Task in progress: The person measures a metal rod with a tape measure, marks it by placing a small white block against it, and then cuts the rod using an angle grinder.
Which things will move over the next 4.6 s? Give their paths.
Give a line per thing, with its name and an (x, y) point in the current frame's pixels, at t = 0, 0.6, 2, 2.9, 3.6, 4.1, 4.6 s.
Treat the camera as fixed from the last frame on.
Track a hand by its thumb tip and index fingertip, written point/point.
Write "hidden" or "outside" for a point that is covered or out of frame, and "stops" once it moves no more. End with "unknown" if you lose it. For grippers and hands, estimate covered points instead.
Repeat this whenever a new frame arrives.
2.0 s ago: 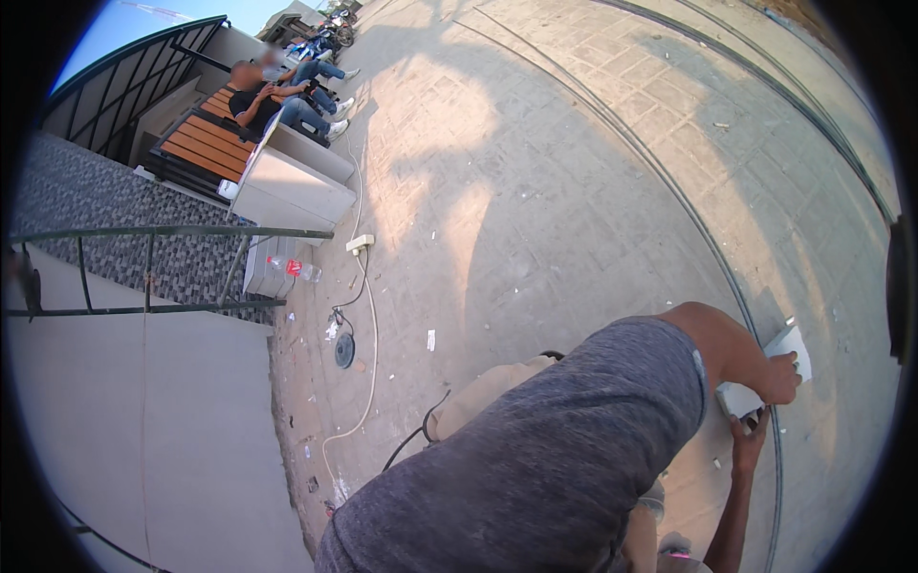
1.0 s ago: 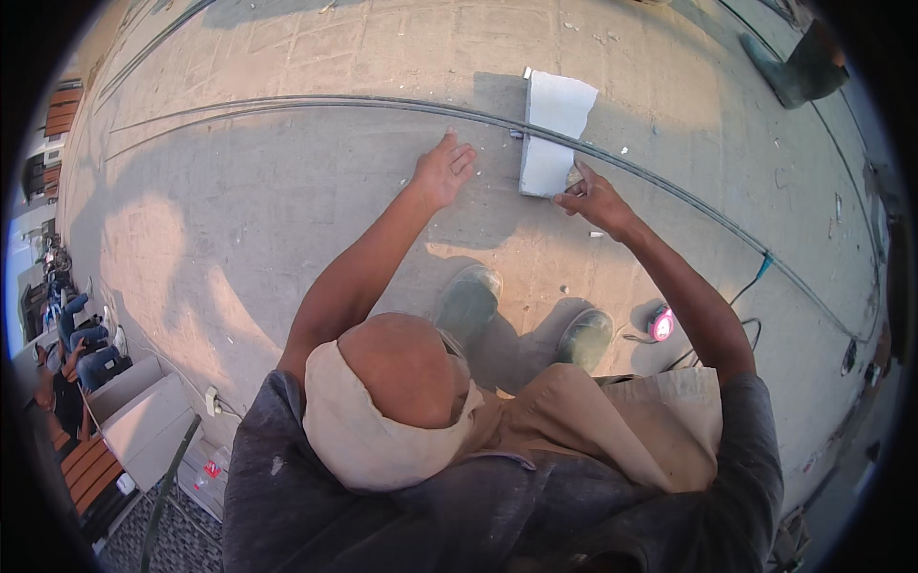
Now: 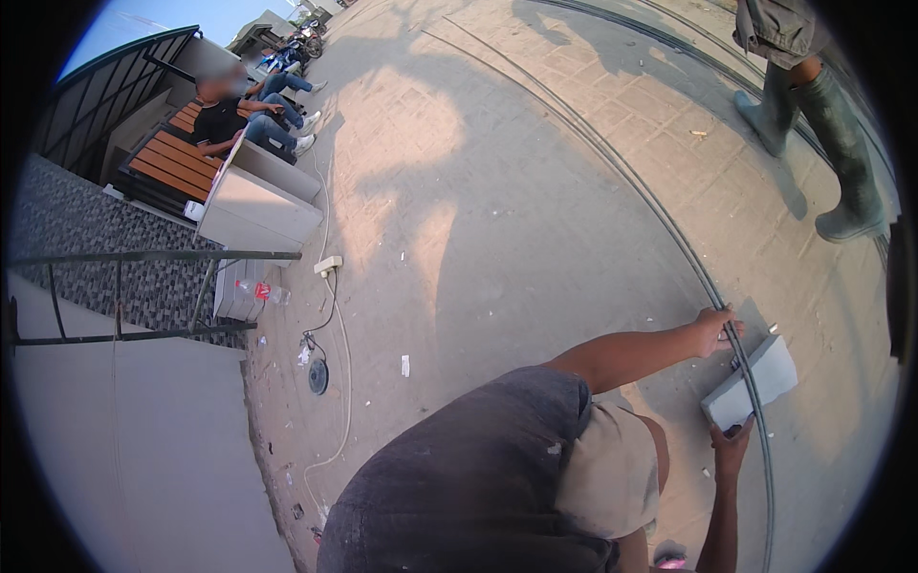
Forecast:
teal plug on black cord: outside outside outside outside hidden outside (259, 484)
left hand: (731, 306)/(734, 319) (691, 501)/(702, 454) (656, 488)/(643, 442) (745, 401)/(738, 391) (748, 520)/(752, 510) outside outside
right hand: (714, 430)/(751, 410) (721, 558)/(736, 524) outside/(716, 536) outside unknown

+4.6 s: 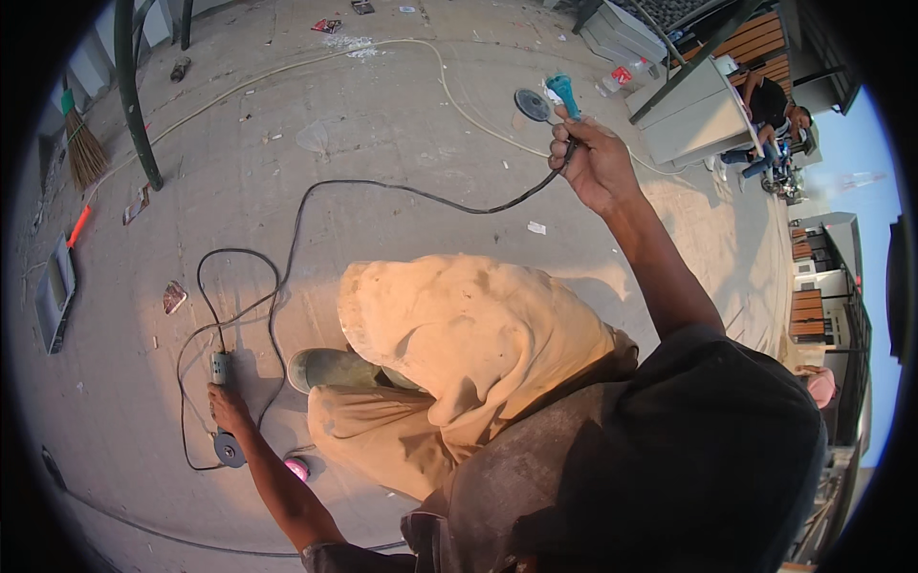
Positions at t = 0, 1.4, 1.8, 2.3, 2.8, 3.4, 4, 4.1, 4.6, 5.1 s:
teal plug on black cord: (562, 93) (463, 158) (459, 152) (487, 158) (517, 172) (582, 208) (587, 233) (593, 230) (616, 216) (624, 213)
cream power strip: (631, 171) (631, 171) (631, 171) (630, 172) (639, 195) (644, 209) stops
black cord with plug and round base: hidden (596, 123) (582, 136) (585, 131) (600, 159) (595, 182) stops
left hand: (224, 390)/(214, 387) (470, 168)/(467, 177) (469, 165)/(467, 171) (499, 170)/(499, 174) (532, 187)/(531, 192) (587, 218)/(575, 218) (589, 238)/(579, 234) (594, 236)/(584, 233) (617, 220)/(609, 213) (627, 219)/(620, 215)
right hand: (570, 117)/(555, 111) (559, 166)/(558, 161) (583, 170)/(583, 168) (587, 165)/(588, 161) (608, 200)/(606, 197) (615, 270)/(615, 266) (610, 270)/(610, 268) (614, 264)/(615, 264) (635, 217)/(632, 224) (638, 211)/(632, 216)

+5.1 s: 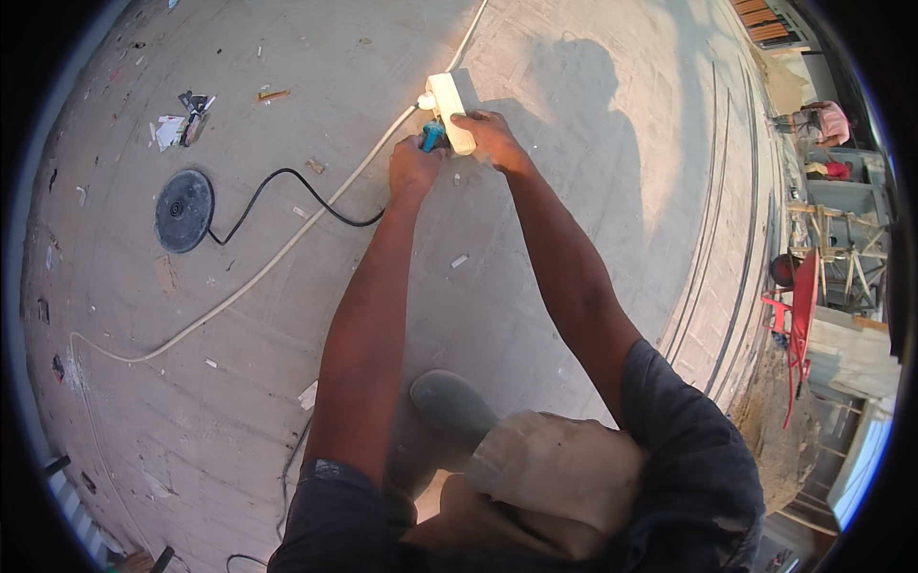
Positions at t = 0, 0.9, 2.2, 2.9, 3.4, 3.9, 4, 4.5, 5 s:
teal plug on black cord: (432, 135) (435, 113) (401, 106) (413, 113) (346, 132) (439, 137) (450, 138) (457, 131) (460, 126)
cream power strip: (450, 113) (457, 106) (424, 99) (430, 108) (477, 97) (463, 113) (467, 113) (461, 110) (452, 113)
black cord with plug and round base: (304, 182) (313, 189) (276, 214) (284, 207) (249, 227) (270, 226) stops
left hand: (440, 149)/(427, 148) (452, 130)/(441, 132) (418, 129)/(407, 136) (425, 133)/(408, 142) (359, 145)/(343, 147) (444, 155)/(439, 144) (449, 156)/(448, 143) (450, 150)/(453, 138) (433, 152)/(436, 136)
right hand: (450, 113)/(454, 118) (465, 91)/(462, 111) (431, 86)/(425, 92) (434, 90)/(428, 102) (498, 85)/(480, 95) (484, 96)/(465, 108) (486, 96)/(467, 108) (478, 96)/(461, 107) (462, 98)/(448, 108)

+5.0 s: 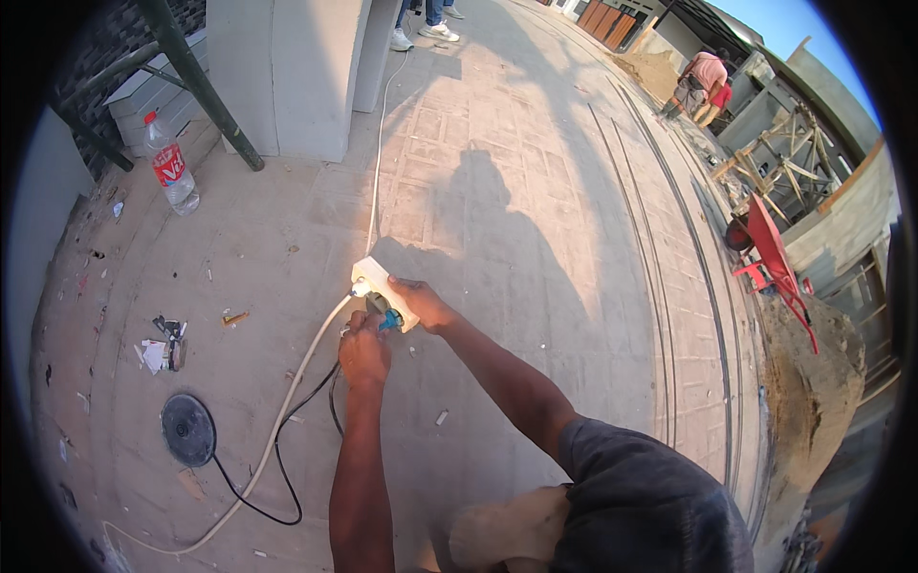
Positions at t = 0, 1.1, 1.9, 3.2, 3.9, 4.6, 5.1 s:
left hand: (382, 333)/(379, 319) (391, 320)/(383, 323) (386, 317)/(380, 318) (391, 318)/(383, 321) outside/(238, 560) outside outside
right hand: (387, 277)/(380, 287) (396, 268)/(386, 284) (395, 270)/(388, 285) (381, 274)/(374, 277) (552, 452)/(488, 435) outside outside

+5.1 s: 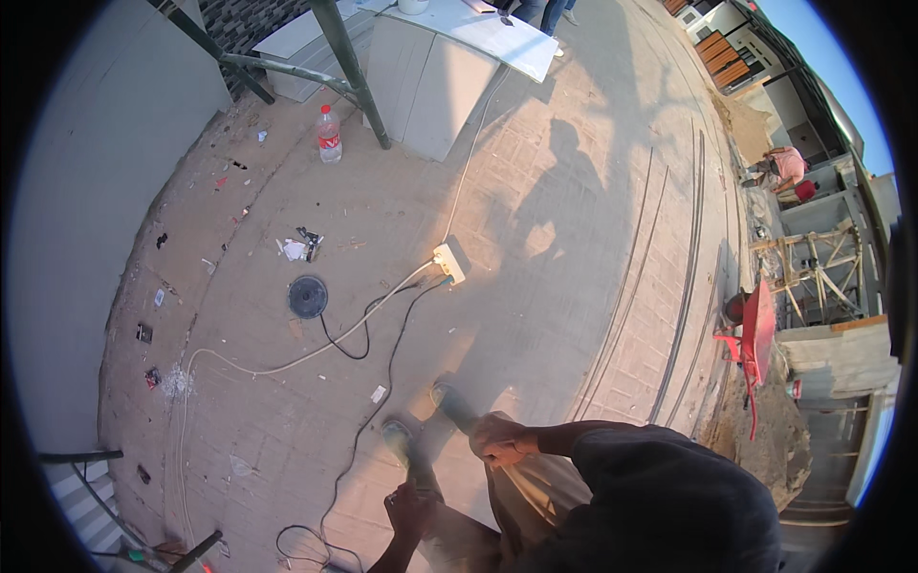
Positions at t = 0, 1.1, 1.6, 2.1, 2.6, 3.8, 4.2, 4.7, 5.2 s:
teal angle grinder: hidden (339, 572) (339, 572) (339, 572) (339, 572) outside (464, 541) (458, 525) (457, 517)
left hand: (429, 497)/(415, 484) (524, 545)/(500, 548) (552, 529)/(552, 532) (527, 522)/(534, 523) (488, 511)/(511, 499) (483, 512)/(485, 505) (446, 526)/(450, 520) (444, 509)/(446, 504) (449, 496)/(448, 489)
right hand: (493, 459)/(495, 454) (568, 484)/(561, 455) (540, 487)/(519, 461) (450, 556)/(418, 542) (346, 535)/(328, 522) outside/(388, 572) (457, 539)/(458, 532) (451, 519)/(452, 517) (447, 508)/(450, 514)

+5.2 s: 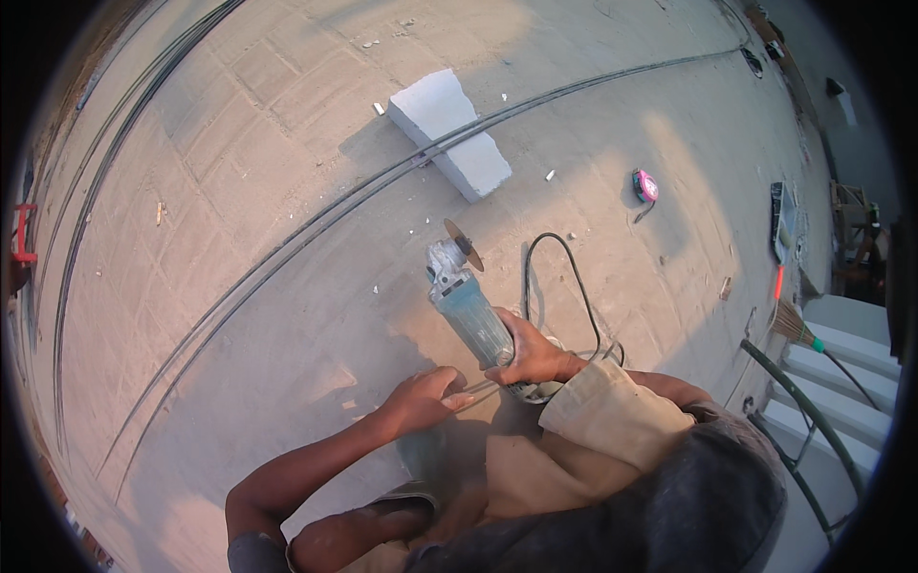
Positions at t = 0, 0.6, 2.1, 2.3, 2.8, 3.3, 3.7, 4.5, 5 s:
long metal rod: (407, 159) (407, 159) (407, 159) (407, 159) (391, 153) (391, 131) stops
teal angle grinder: (473, 312) (571, 238) (550, 142) (546, 146) (533, 139) (518, 128) (508, 122) stops
left hand: (470, 397)/(458, 387) (445, 349)/(436, 324) (543, 242)/(528, 233) (523, 238)/(506, 225) (388, 154)/(374, 173) (381, 136)/(367, 147) (383, 136)/(369, 150) unknown
right hand: (488, 375)/(481, 311) (560, 301)/(535, 250) (521, 187)/(509, 163) (522, 194)/(512, 165) (508, 185)/(499, 160) (496, 171)/(492, 148) (489, 163)/(485, 142) stops

